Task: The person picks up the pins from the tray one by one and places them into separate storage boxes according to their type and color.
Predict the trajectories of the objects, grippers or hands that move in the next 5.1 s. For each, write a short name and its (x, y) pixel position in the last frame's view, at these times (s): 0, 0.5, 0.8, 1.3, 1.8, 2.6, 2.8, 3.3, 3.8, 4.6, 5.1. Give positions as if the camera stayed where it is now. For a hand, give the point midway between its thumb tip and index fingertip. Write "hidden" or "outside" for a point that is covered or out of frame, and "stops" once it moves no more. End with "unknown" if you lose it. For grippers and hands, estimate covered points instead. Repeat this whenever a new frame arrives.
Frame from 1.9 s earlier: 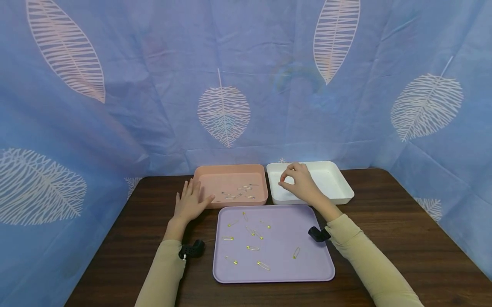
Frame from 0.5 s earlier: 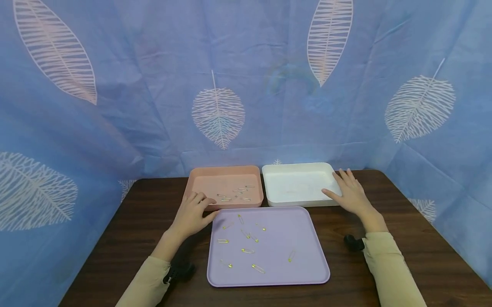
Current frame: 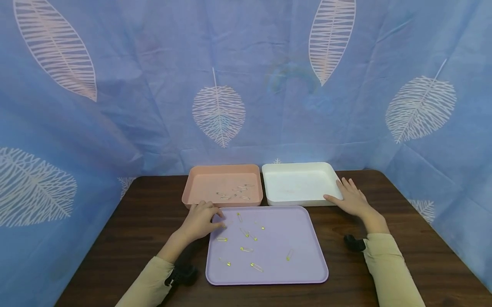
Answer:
gold safety pin: (226, 226) (227, 226) (228, 226) (230, 224) (231, 225) (238, 215) (242, 209) (254, 196) (268, 184) (277, 172) (281, 174)
left hand: (229, 223) (230, 226) (229, 227) (229, 227) (229, 228) (237, 215) (241, 211) (254, 197) (267, 184) (277, 175) (283, 176)

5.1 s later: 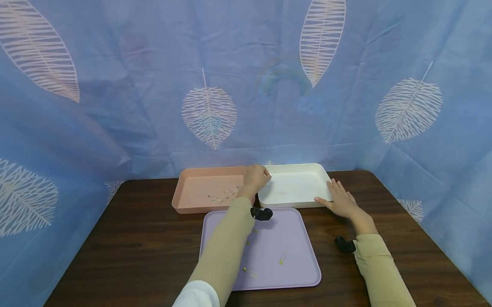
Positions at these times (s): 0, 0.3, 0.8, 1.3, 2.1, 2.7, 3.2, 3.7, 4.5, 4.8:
left hand: (275, 177) (276, 178) (277, 176) (274, 174) (258, 185) (241, 201) (228, 214) (221, 229) (215, 245) (215, 246)

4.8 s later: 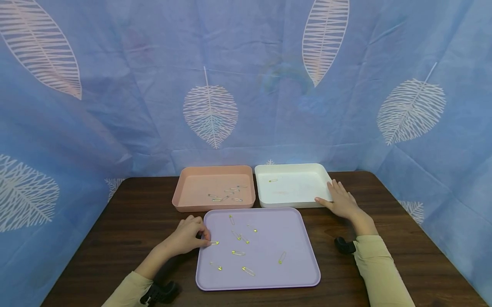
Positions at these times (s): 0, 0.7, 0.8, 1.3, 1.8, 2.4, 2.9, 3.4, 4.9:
gold safety pin: (214, 243) (217, 240) (218, 238) (228, 226) (234, 214) (247, 199) (260, 187) (267, 179) (266, 188)
left hand: (215, 244) (217, 242) (218, 240) (227, 229) (235, 216) (249, 201) (260, 189) (268, 182) (271, 184)

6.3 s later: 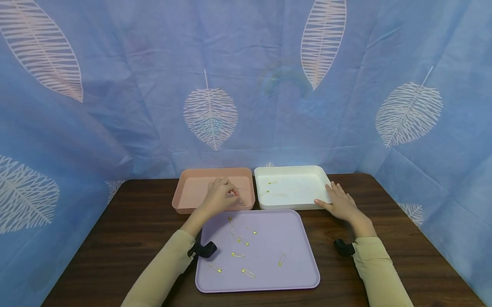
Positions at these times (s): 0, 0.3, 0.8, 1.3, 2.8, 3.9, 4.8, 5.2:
gold safety pin: (231, 222) (231, 222) (231, 222) (231, 221) (229, 221) (231, 220) (253, 200) (263, 191)
left hand: (245, 198) (239, 205) (233, 217) (235, 221) (229, 224) (231, 222) (254, 202) (265, 193)

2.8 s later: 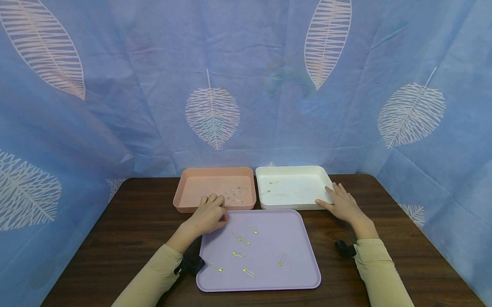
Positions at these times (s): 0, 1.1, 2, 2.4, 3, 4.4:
gold safety pin: (230, 221) (232, 220) (255, 200) (264, 191) (275, 190) (277, 194)
left hand: (230, 223) (232, 221) (255, 202) (266, 193) (278, 189) (276, 185)

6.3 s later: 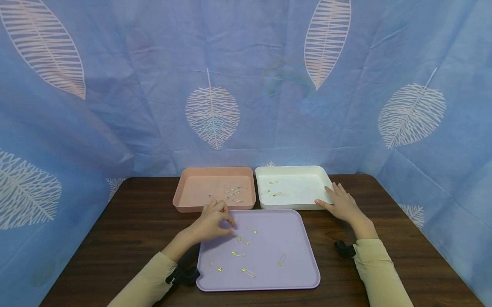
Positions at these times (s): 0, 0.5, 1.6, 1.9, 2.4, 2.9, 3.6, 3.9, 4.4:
gold safety pin: (237, 236) (237, 236) (238, 236) (241, 232) (252, 220) (266, 205) (280, 191) (281, 186) (283, 183)
left hand: (240, 231) (238, 235) (235, 239) (239, 233) (251, 220) (264, 208) (281, 194) (282, 190) (284, 185)

